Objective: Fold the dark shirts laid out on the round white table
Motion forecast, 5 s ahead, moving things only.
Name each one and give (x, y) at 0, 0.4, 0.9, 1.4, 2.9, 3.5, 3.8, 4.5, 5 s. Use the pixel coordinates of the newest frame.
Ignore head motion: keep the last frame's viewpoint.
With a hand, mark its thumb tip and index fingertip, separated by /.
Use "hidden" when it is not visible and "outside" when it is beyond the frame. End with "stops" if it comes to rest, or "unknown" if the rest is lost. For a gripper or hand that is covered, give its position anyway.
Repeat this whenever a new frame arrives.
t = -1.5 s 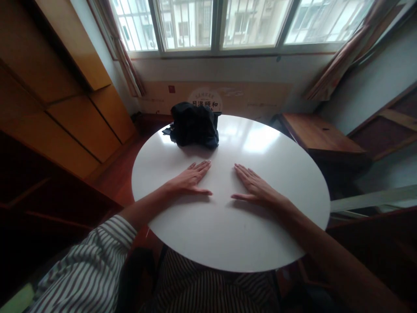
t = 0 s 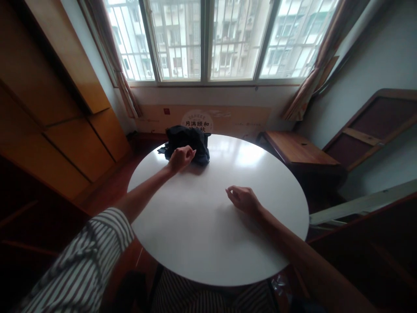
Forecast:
black polo shirt: (190, 142) (196, 146) (250, 174) (250, 182) (230, 179) (223, 191) (224, 188) (226, 183) (218, 177)
pile of dark shirts: (175, 151) (175, 151) (175, 151) (170, 150) (166, 150) stops
left hand: (195, 154)/(192, 157) (200, 120)/(204, 122) (224, 176)/(237, 172) (186, 163)/(188, 155) (207, 197)/(206, 187) (185, 161)/(182, 167) (195, 196)/(199, 177) (183, 184)/(187, 173) (192, 203)/(198, 200)
right hand: (228, 191)/(228, 195) (227, 189)/(227, 187) unknown

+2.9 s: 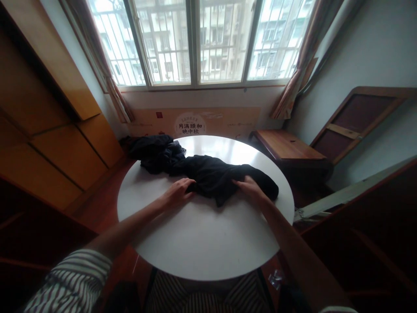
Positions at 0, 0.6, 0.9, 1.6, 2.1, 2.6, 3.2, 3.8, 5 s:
black polo shirt: (220, 178) (214, 189) (215, 186) (215, 181) (206, 175) (215, 173) (213, 191) (213, 214) (214, 210)
left hand: (199, 197)/(198, 187) (175, 162)/(174, 169) (187, 197)/(190, 178) (174, 185)/(178, 174) (183, 203)/(189, 200) (174, 143)/(173, 142) (179, 189)/(181, 180) (189, 175)/(182, 170) (182, 169)/(188, 164)
right hand: (230, 180)/(236, 182) (236, 169)/(238, 177) (232, 176)/(234, 174) (222, 174)/(221, 172) (231, 150)/(225, 153) (242, 141)/(241, 140) (248, 205)/(241, 194) (211, 170)/(213, 165) (234, 144)/(233, 139)

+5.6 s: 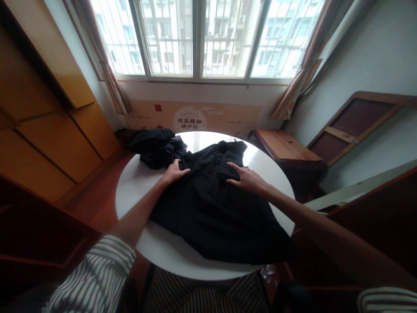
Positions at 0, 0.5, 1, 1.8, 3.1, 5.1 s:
black polo shirt: (215, 204) (215, 203) (216, 207) (217, 209) (211, 196) (212, 209)
left hand: (189, 171)/(181, 162) (187, 178)/(186, 171) (186, 162)/(181, 163) (201, 168)/(200, 172) (191, 166)/(193, 160) (203, 179)/(202, 178)
right hand: (228, 179)/(230, 164) (275, 160)/(275, 160) (230, 151)/(229, 143) (229, 169)/(228, 167) (235, 247)/(229, 228) (250, 157)/(256, 158)

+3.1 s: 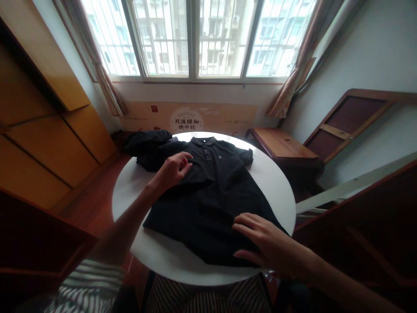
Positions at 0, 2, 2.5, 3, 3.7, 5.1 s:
black polo shirt: (210, 198) (212, 211) stops
left hand: (189, 168)/(190, 162) (202, 181)/(201, 179) (202, 181)/(201, 172) (201, 181)/(200, 172) (197, 303)/(210, 273) (123, 276)/(149, 260)
right hand: (236, 250)/(229, 230) (249, 157)/(254, 158) (249, 152)/(251, 152) (258, 154)/(260, 149) (248, 287)/(231, 259) (298, 264)/(268, 234)

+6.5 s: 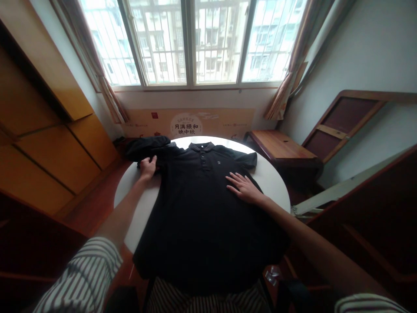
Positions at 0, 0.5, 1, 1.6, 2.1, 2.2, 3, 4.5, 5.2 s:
black polo shirt: (208, 209) (208, 208) (208, 208) (208, 209) (208, 211) (208, 210) (208, 210) (213, 203) (213, 200)
left hand: (158, 158)/(158, 163) (158, 159)/(159, 167) (159, 160)/(158, 168) (165, 160)/(163, 157) (190, 164)/(191, 165) (187, 160)/(188, 158) (182, 147)/(182, 148) (164, 261)/(177, 246) (192, 159)/(191, 162)
right hand: (228, 188)/(225, 179) (249, 154)/(253, 155) unknown

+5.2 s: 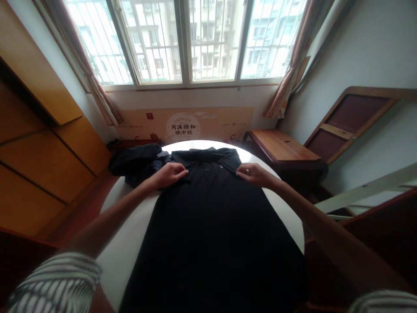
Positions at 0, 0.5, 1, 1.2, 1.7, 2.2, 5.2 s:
black polo shirt: (212, 222) (212, 212) (212, 206) (212, 208) (211, 211) (207, 221) (238, 210)
left hand: (187, 173)/(186, 176) (193, 152)/(188, 155) (188, 144)/(187, 140) (190, 151)/(190, 146) (206, 166)/(202, 159) (164, 198)/(158, 194) outside
right hand: (237, 174)/(236, 178) (213, 153)/(214, 149) (216, 144)/(214, 138) (216, 149)/(213, 143) (222, 168)/(224, 160) (221, 254)/(210, 246) (230, 144)/(229, 145)

